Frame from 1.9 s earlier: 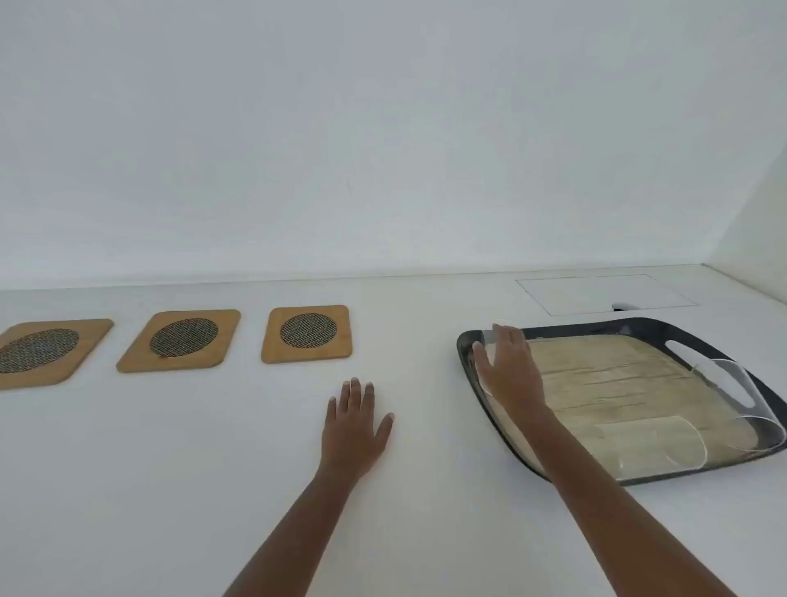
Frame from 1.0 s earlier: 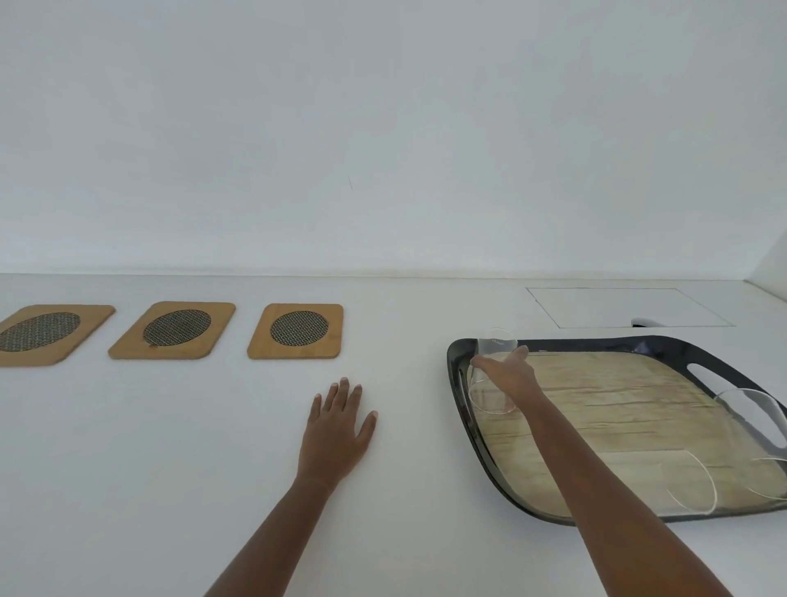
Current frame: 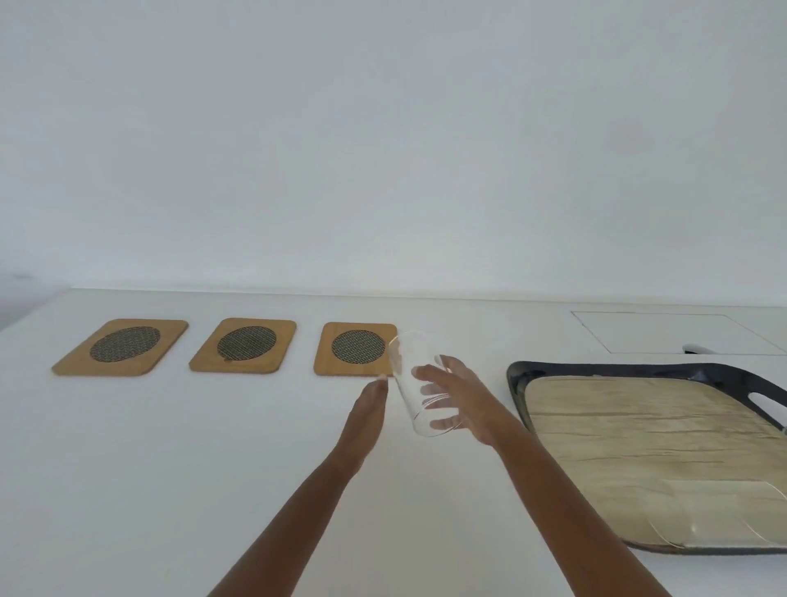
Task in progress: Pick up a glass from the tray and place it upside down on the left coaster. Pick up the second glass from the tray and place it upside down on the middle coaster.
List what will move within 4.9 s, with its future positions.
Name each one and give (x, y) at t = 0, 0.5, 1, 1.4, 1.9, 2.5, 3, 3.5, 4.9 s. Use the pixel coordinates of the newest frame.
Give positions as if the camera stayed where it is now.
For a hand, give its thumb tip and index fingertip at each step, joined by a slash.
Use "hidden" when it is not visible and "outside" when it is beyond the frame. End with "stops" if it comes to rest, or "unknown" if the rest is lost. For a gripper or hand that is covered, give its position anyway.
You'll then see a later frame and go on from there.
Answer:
clear drinking glass: (421, 383) (291, 389) (228, 371) (143, 331) (112, 307) (126, 316) stops
left hand: (384, 376)/(394, 381) (298, 363)/(300, 375) (229, 345)/(228, 351) (153, 300)/(131, 314) (122, 295)/(87, 290) (133, 307)/(97, 296) (135, 308)/(94, 297) (162, 376)/(129, 356) (498, 446)/(474, 395)
right hand: (409, 373)/(428, 358) (268, 393)/(308, 354) (242, 374)/(260, 352) (233, 402)/(262, 426) (230, 403)/(260, 408) (231, 404)/(262, 397) (232, 403)/(264, 401) (234, 399)/(264, 415) (497, 415)/(515, 391)

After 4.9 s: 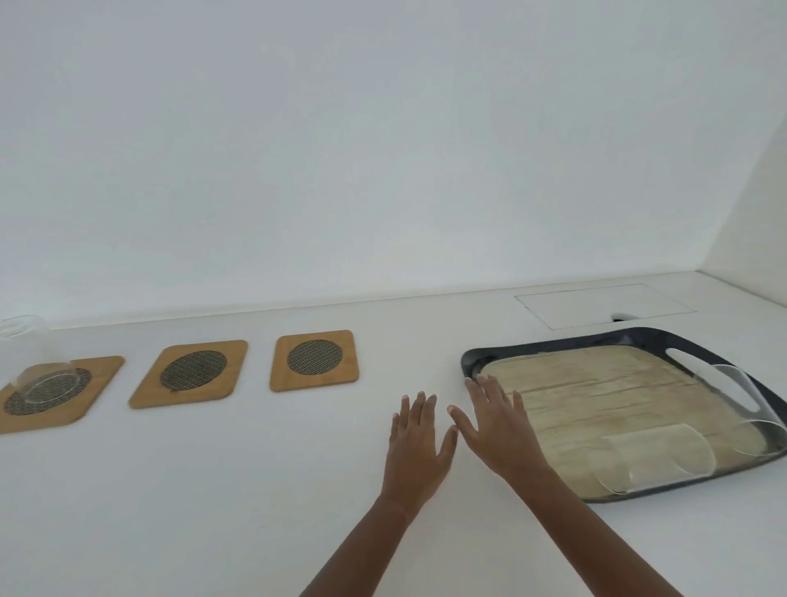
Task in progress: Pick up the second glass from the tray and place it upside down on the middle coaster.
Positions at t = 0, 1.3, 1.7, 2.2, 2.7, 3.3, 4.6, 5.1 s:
clear drinking glass: (654, 458) (664, 447) (630, 418) (540, 365) (430, 333) (302, 341) (190, 333) (185, 339)
left hand: (455, 433)/(431, 388) (645, 470)/(610, 419) (619, 412)/(589, 406) (542, 333)/(522, 347) (452, 337)/(422, 311) (331, 339)/(286, 323) (158, 403)/(136, 382) (160, 402)/(139, 381)
right hand: (453, 403)/(468, 378) (637, 432)/(607, 422) (619, 426)/(612, 387) (534, 392)/(543, 330) (408, 373)/(437, 319) (289, 363)/(322, 313) (180, 343)/(194, 306) (167, 344)/(191, 310)

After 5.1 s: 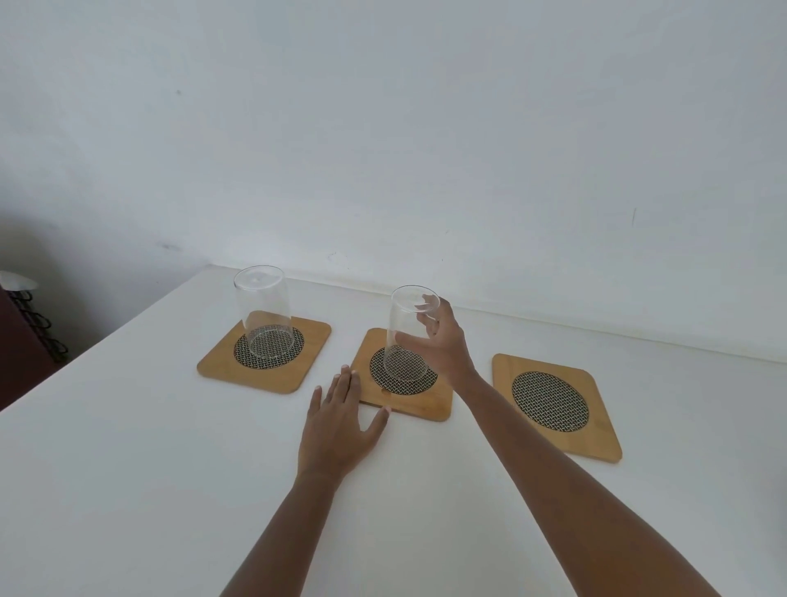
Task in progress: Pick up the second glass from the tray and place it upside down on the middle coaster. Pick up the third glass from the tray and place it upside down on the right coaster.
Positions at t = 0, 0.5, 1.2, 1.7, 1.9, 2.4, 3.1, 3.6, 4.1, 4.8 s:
left hand: (385, 410)/(353, 366) (385, 406)/(354, 364) (402, 428)/(382, 396) (483, 485)/(459, 497) (528, 511)/(486, 521) (626, 553)/(573, 486) outside outside outside outside
right hand: (392, 336)/(418, 299) (389, 333)/(418, 303) (443, 388)/(465, 352) (507, 487)/(511, 452) (551, 507)/(534, 510) (661, 572)/(623, 523) outside outside outside outside

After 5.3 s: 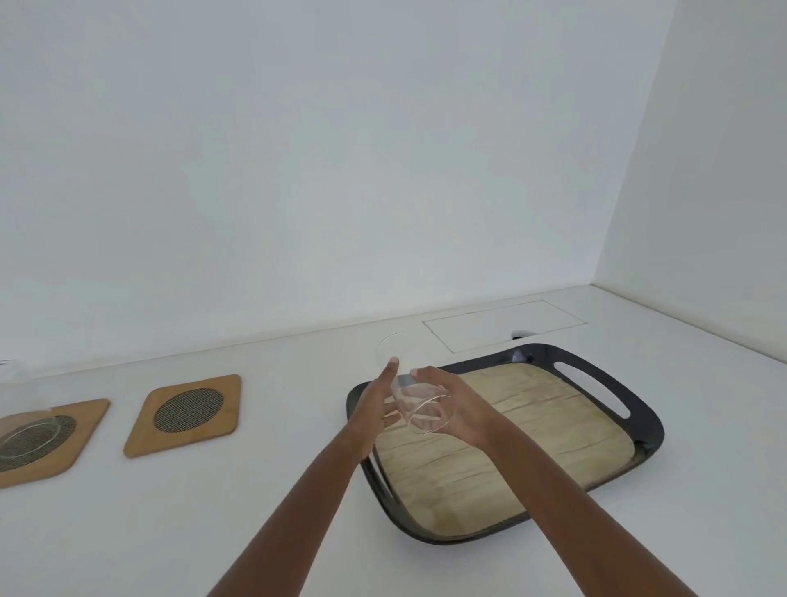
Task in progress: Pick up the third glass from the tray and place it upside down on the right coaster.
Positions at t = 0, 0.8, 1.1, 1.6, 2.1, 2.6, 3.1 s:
clear drinking glass: (412, 384) (260, 404) (219, 404) (192, 388) (164, 379) stops
left hand: (396, 359)/(412, 379) (283, 384)/(256, 375) (224, 390)/(218, 383) (136, 471)/(101, 455) (134, 457)/(114, 428) (138, 449)/(131, 423) (137, 447)/(131, 425)
right hand: (409, 379)/(403, 382) (240, 411)/(290, 370) (197, 421)/(251, 377) (178, 402)/(224, 362) (150, 395)/(193, 361) (152, 395)/(191, 362) (148, 397)/(199, 357)

